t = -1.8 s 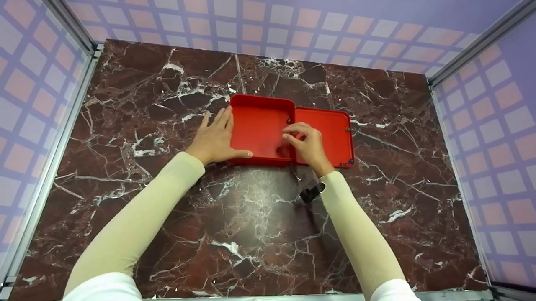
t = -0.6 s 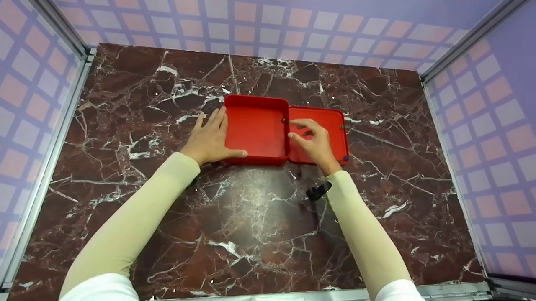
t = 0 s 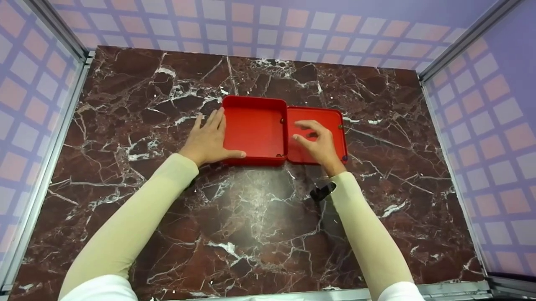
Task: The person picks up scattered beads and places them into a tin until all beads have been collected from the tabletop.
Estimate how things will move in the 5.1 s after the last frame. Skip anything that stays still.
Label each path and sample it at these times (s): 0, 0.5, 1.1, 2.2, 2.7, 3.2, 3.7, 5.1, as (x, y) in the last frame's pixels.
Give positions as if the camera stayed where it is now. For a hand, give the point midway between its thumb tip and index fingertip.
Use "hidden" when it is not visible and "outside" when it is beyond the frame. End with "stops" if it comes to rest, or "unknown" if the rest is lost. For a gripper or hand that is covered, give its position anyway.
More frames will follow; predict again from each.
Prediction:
right hand: (291, 127) (300, 126) (309, 126) (321, 127) (323, 128) (327, 128) (331, 130) (337, 136)

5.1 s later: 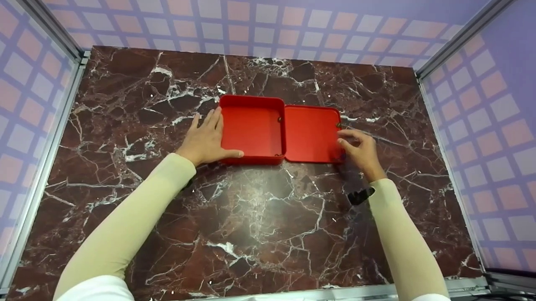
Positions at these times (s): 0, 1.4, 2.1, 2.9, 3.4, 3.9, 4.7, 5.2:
small dark bead: hidden hidden hidden (331, 158) (330, 158) (328, 158) (317, 159) (316, 158)
right hand: (335, 134) (334, 143) (332, 151) (328, 156) (328, 157) (326, 157) (314, 156) (315, 157)

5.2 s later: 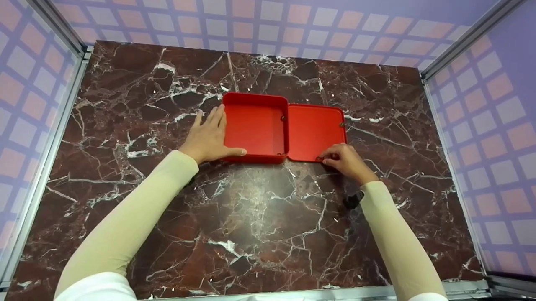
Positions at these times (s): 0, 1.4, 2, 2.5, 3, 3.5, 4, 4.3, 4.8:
small dark bead: (318, 158) (289, 150) (288, 149) (290, 149) (296, 142) (293, 134) (291, 131) (290, 129) (286, 126)
right hand: (318, 157) (287, 149) (287, 148) (290, 147) (296, 139) (295, 132) (291, 130) (288, 129) (281, 126)

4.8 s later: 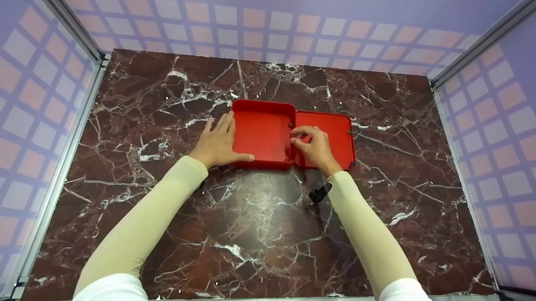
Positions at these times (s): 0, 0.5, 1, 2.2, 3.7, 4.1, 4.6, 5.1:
small dark bead: (292, 136) (287, 133) (284, 132) (288, 161) stops
right hand: (289, 133) (286, 130) (287, 129) (312, 133) (333, 136) (338, 137) (344, 138) (347, 142)

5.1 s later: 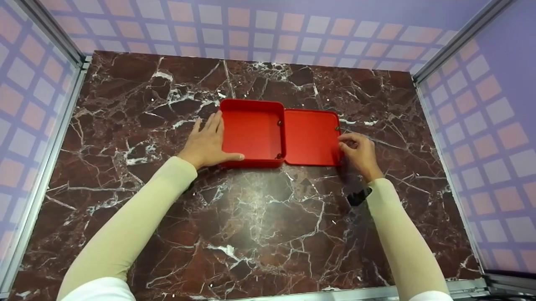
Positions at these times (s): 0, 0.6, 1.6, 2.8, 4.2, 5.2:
right hand: (336, 138) (339, 143) (336, 155) (333, 160) (333, 161) (335, 154)

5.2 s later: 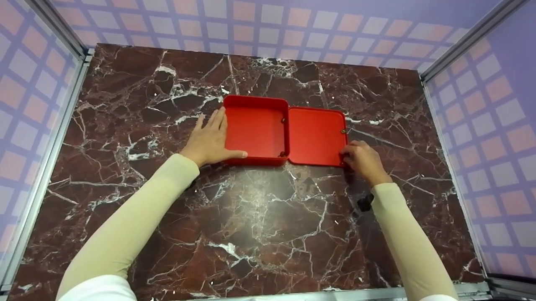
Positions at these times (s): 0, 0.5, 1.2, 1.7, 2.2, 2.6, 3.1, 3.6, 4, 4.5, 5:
purple bead: (342, 154) (347, 154) (345, 154) (345, 151) (342, 146) (340, 145) (330, 136) (324, 130) (314, 128) (304, 128) (295, 128)
right hand: (340, 153) (343, 152) (341, 152) (341, 149) (339, 143) (336, 141) (327, 131) (320, 125) (309, 124) (301, 123) (292, 124)

